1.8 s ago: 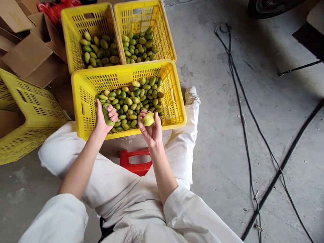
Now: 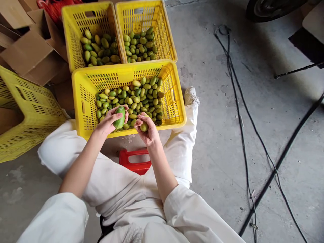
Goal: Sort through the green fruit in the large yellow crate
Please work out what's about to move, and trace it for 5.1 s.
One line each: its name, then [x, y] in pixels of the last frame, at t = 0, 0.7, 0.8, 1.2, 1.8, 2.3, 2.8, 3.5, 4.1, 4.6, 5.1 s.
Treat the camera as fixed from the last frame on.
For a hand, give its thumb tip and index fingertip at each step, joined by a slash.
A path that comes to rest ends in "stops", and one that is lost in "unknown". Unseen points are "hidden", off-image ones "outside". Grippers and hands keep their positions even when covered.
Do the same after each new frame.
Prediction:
bright green mango: [119, 117] [116, 111] [120, 111] [112, 118] [121, 114] [110, 113] [117, 110] [117, 108] [119, 112] [114, 116] [117, 114]
small yellow mango: [144, 126] [141, 119] [141, 119] [143, 129] [146, 116] [145, 126] [145, 118] [145, 116] [142, 120] [146, 125] [143, 121]
left hand: [124, 114]/[123, 110] [112, 98]/[117, 103] [117, 102]/[119, 102] [119, 103]/[115, 106] [121, 107]/[121, 104] [112, 96]/[112, 106] [113, 100]/[116, 101] [115, 100]/[114, 101] [115, 104]/[116, 103] [121, 105]/[119, 107] [119, 106]/[116, 105]
right hand: [139, 114]/[145, 116] [143, 113]/[144, 109] [140, 117]/[144, 109] [139, 110]/[142, 115] [145, 112]/[146, 111] [142, 110]/[145, 118] [149, 112]/[145, 107] [146, 114]/[146, 109] [146, 115]/[143, 109] [144, 114]/[147, 116] [143, 115]/[142, 113]

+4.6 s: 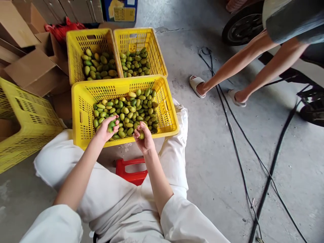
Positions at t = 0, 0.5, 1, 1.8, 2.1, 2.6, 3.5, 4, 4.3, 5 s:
bright green mango: [111, 126] [114, 123] [109, 121] [107, 116] [108, 116] [111, 113] [111, 122] [108, 124] [112, 123] [107, 124]
small yellow mango: [141, 134] [138, 130] [139, 129] [143, 122] [141, 119] [139, 117] [138, 124] [142, 131] [137, 124] [140, 122]
left hand: [118, 115]/[116, 117] [116, 116]/[113, 115] [107, 114]/[110, 114] [103, 114]/[108, 108] [107, 112]/[108, 108] [109, 110]/[105, 114] [111, 112]/[113, 112] [112, 112]/[110, 115] [111, 114]/[114, 113] [107, 112]/[110, 117]
right hand: [139, 123]/[142, 125] [138, 124]/[138, 122] [141, 122]/[138, 119] [146, 114]/[144, 113] [144, 115]/[144, 112] [142, 117]/[144, 116] [139, 116]/[137, 115] [140, 119]/[141, 123] [142, 116]/[138, 115] [144, 118]/[141, 115]

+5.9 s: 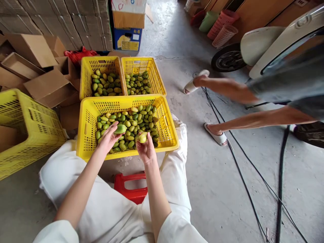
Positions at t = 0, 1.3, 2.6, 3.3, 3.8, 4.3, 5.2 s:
bright green mango: [120, 129] [115, 135] [126, 144] [125, 134] [115, 134] [116, 132] [121, 130]
small yellow mango: [143, 138] [149, 137] [146, 142] [146, 138] [167, 138] [168, 139] [161, 137]
left hand: [118, 126]/[118, 123] [117, 123]/[117, 131] [129, 137]/[128, 137] [126, 131]/[122, 131] [115, 122]/[117, 127] [123, 129]/[118, 127] [124, 129]/[117, 127]
right hand: [145, 131]/[143, 133] [151, 129]/[149, 133] [145, 136]/[146, 135] [145, 136]/[147, 135] [170, 134]/[166, 133] [171, 134]/[168, 130] [161, 135]/[164, 130]

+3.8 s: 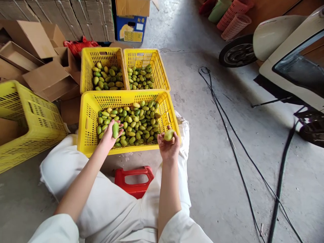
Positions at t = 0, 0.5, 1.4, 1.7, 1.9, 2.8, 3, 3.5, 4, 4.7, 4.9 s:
bright green mango: [115, 130] [117, 127] [122, 125] [117, 125] [114, 125] [130, 142] [132, 145] [132, 149] [130, 143] [109, 106] [103, 79]
small yellow mango: [169, 135] [170, 136] [163, 133] [168, 132] [169, 134] [152, 141] [150, 141] hidden hidden hidden hidden
left hand: [116, 117]/[118, 122] [124, 124]/[119, 122] [125, 124]/[118, 123] [118, 119]/[113, 123] [114, 116]/[114, 122] [135, 143]/[129, 145] [136, 146]/[131, 148] [134, 149]/[129, 148] [132, 142]/[126, 143] [108, 102]/[111, 103] [100, 76]/[102, 74]
right hand: [172, 131]/[168, 129] [173, 131]/[170, 126] [163, 132]/[166, 126] [168, 131]/[172, 131] [168, 130]/[171, 131] [152, 131]/[154, 138] [151, 130]/[152, 138] unknown

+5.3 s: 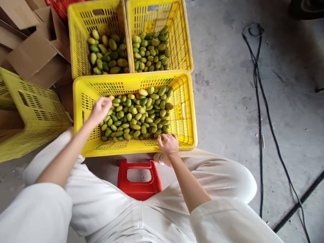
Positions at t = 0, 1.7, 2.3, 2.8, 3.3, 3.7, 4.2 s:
pale yellow-green mango: hidden hidden hidden [107, 105] [106, 89] [112, 81] [123, 100]
dark green mango: hidden hidden hidden hidden hidden [149, 86] [143, 98]
left hand: [110, 103]/[112, 104] [149, 129]/[151, 135] [107, 109]/[111, 103] [114, 111]/[114, 106] [105, 79]/[109, 82] [109, 69]/[112, 75] [120, 93]/[122, 94]
right hand: [159, 135]/[159, 140] [156, 139]/[157, 142] [164, 124]/[158, 124] [151, 125]/[151, 122] [148, 108]/[144, 101] [142, 75]/[145, 81] [138, 94]/[139, 92]

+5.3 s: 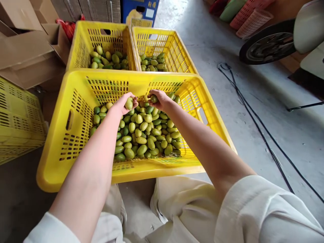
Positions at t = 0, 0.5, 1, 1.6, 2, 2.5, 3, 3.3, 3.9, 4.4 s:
pale yellow-green mango: [129, 103] [126, 97] [125, 88] [131, 84] [118, 103] [114, 106] [115, 100] [116, 112] [120, 102] [133, 103]
dark green mango: [153, 99] [153, 97] [155, 88] [164, 91] [163, 104] [170, 105] [170, 104] [168, 106] [162, 106] [161, 101]
left hand: [136, 94]/[133, 95] [132, 87]/[131, 90] [126, 72]/[129, 79] [129, 74]/[131, 75] [122, 90]/[121, 93] [116, 97]/[113, 100] [110, 94]/[109, 93] [118, 97]/[118, 100] [121, 90]/[123, 89] [125, 96]/[127, 91]
right hand: [145, 93]/[150, 92] [143, 96]/[148, 92] [150, 76]/[152, 80] [163, 85]/[163, 81] [167, 90]/[161, 93] [170, 95]/[167, 101] [168, 95]/[169, 98] [167, 100]/[166, 101] [164, 95]/[160, 98] [163, 98]/[163, 98]

